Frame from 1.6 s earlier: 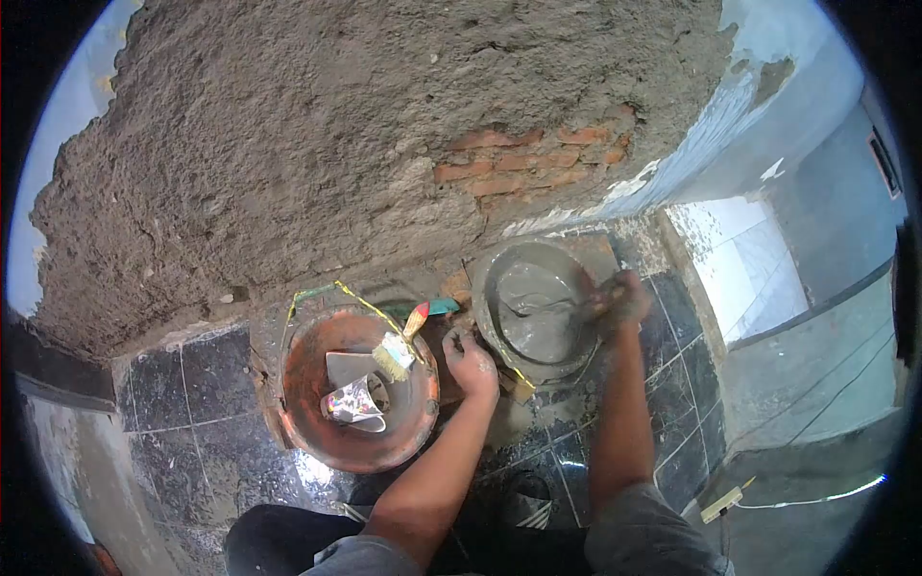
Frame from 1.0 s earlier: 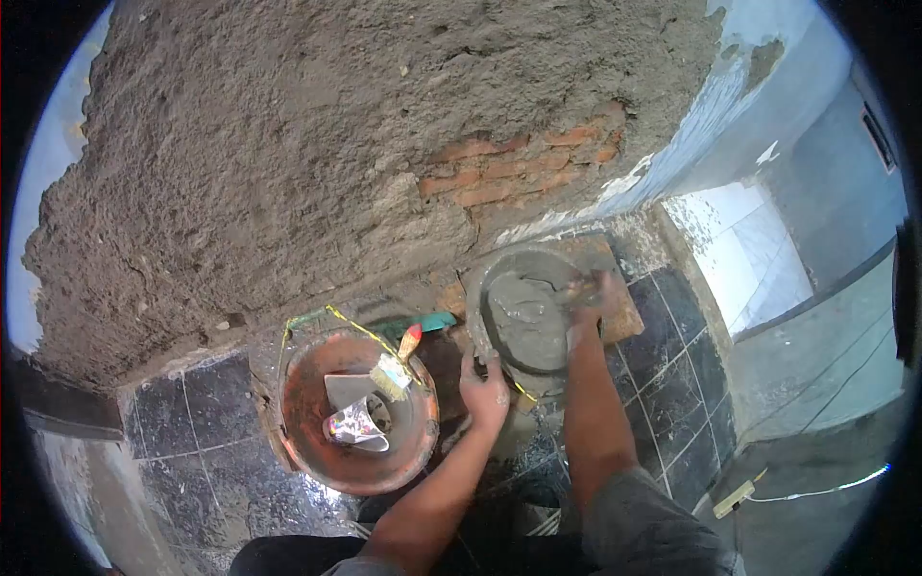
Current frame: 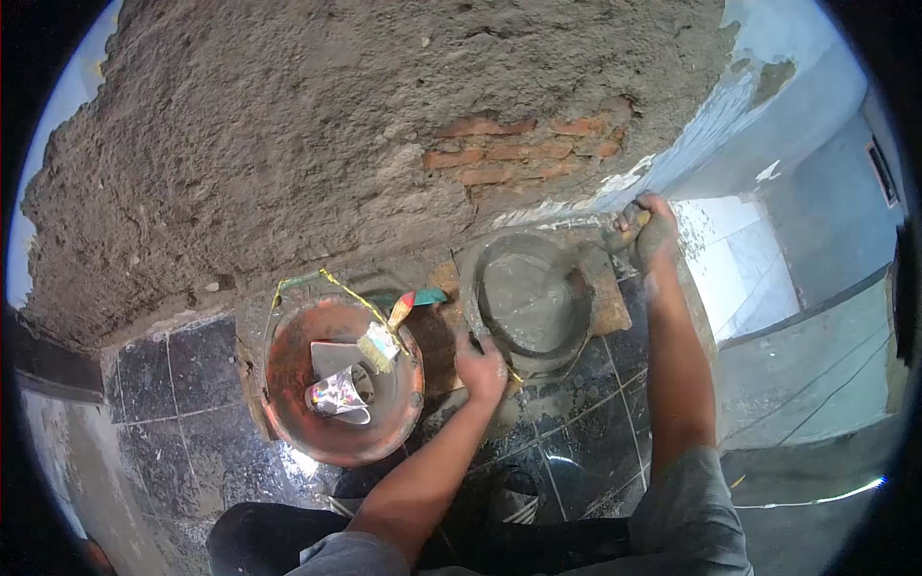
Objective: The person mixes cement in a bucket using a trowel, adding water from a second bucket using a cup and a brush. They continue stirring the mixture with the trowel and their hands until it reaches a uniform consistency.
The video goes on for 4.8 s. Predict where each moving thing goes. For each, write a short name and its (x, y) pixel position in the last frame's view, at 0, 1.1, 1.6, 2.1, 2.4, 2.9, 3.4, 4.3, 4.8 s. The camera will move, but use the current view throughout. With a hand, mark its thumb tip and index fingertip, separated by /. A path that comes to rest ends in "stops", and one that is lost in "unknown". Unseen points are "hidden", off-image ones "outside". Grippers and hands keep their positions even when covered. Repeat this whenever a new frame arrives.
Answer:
cement trowel with wooden handle: (594, 252) (588, 269) (568, 284) (577, 333) (554, 288) (554, 277) (523, 272) (533, 294) (568, 239)
right hand: (642, 198)/(635, 207) (660, 228)/(650, 234) (603, 245)/(597, 249) (619, 307)/(608, 309) (605, 246)/(591, 244) (575, 244)/(574, 240) (499, 220)/(493, 228) (527, 258)/(528, 260) (630, 205)/(623, 213)

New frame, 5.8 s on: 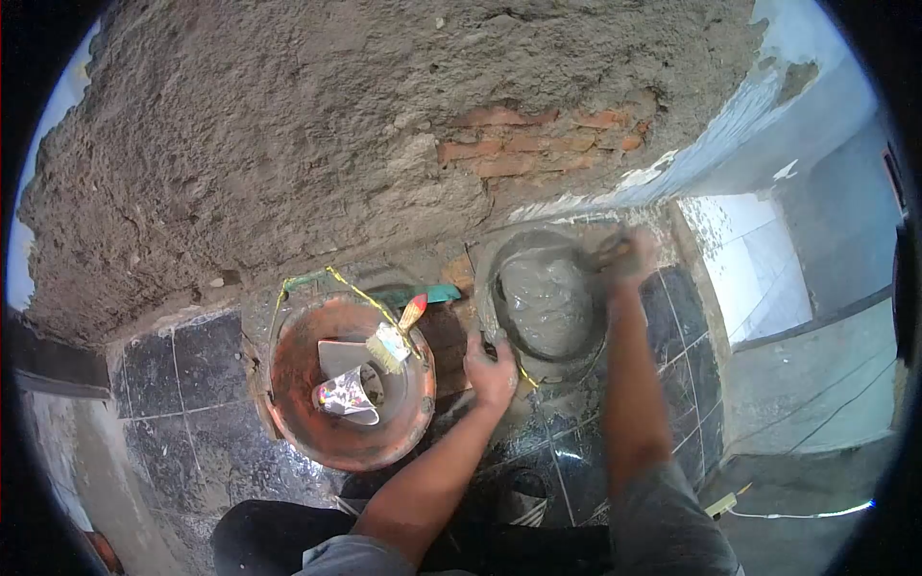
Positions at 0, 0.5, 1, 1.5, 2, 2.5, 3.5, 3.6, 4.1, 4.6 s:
cement trowel with wooden handle: (588, 264) (580, 301) (571, 295) (591, 307) (560, 295) (621, 273) (651, 305) (645, 308) (625, 343) (608, 340)
cement-covered plastering float: (520, 413) (520, 413) (520, 413) (520, 413) (520, 413) (520, 413) (538, 416) (543, 412) (535, 411) (528, 412)
left hand: (501, 337)/(480, 317) (499, 338)/(485, 323) (502, 335)/(482, 317) (497, 340)/(484, 322) (502, 336)/(481, 320) (502, 335)/(485, 315) (545, 408)/(527, 394) (548, 406)/(536, 391) (532, 401)/(522, 387) (529, 402)/(516, 389)
right hand: (633, 232)/(623, 237) (624, 258)/(614, 266) (616, 283)/(606, 280) (627, 256)/(623, 267) (603, 274)/(593, 274) (685, 266)/(675, 272) (681, 315)/(675, 314) (679, 323)/(673, 320) (658, 388)/(662, 376) (635, 380)/(628, 351)

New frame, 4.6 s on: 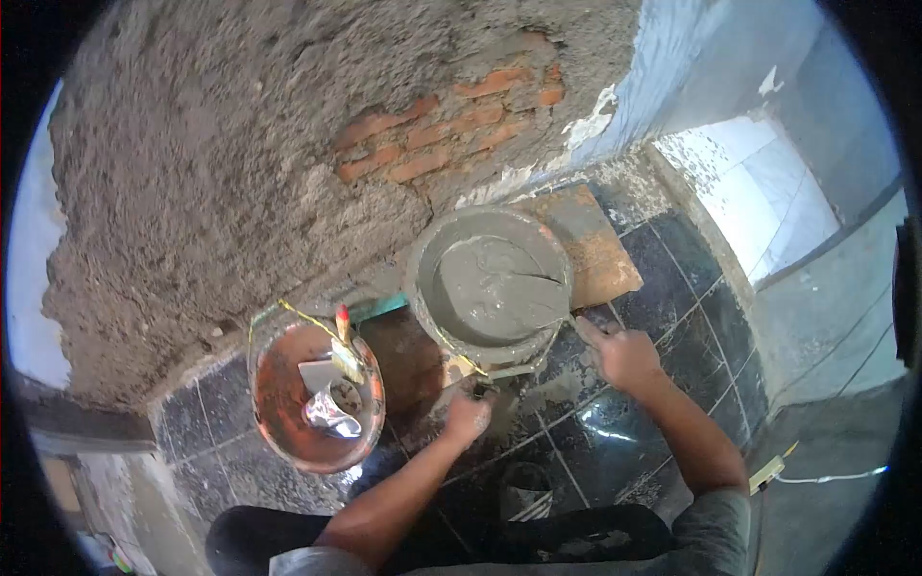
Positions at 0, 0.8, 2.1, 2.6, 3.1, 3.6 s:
cement trowel with wooden handle: (559, 312) (627, 297) (500, 315) (531, 315) (540, 315) (541, 323)
cement-covered plastering float: (486, 403) (480, 401) (460, 408) (464, 401) (465, 396) (509, 398)
left hand: (495, 393)/(484, 381) (496, 388)/(483, 383) (487, 393)/(481, 391) (471, 384)/(468, 381) (472, 380)/(462, 374) (492, 412)/(496, 387)
right hand: (602, 352)/(586, 320) (686, 341)/(659, 309) (536, 352)/(526, 324) (550, 368)/(555, 340) (552, 369)/(571, 334) (548, 374)/(552, 340)

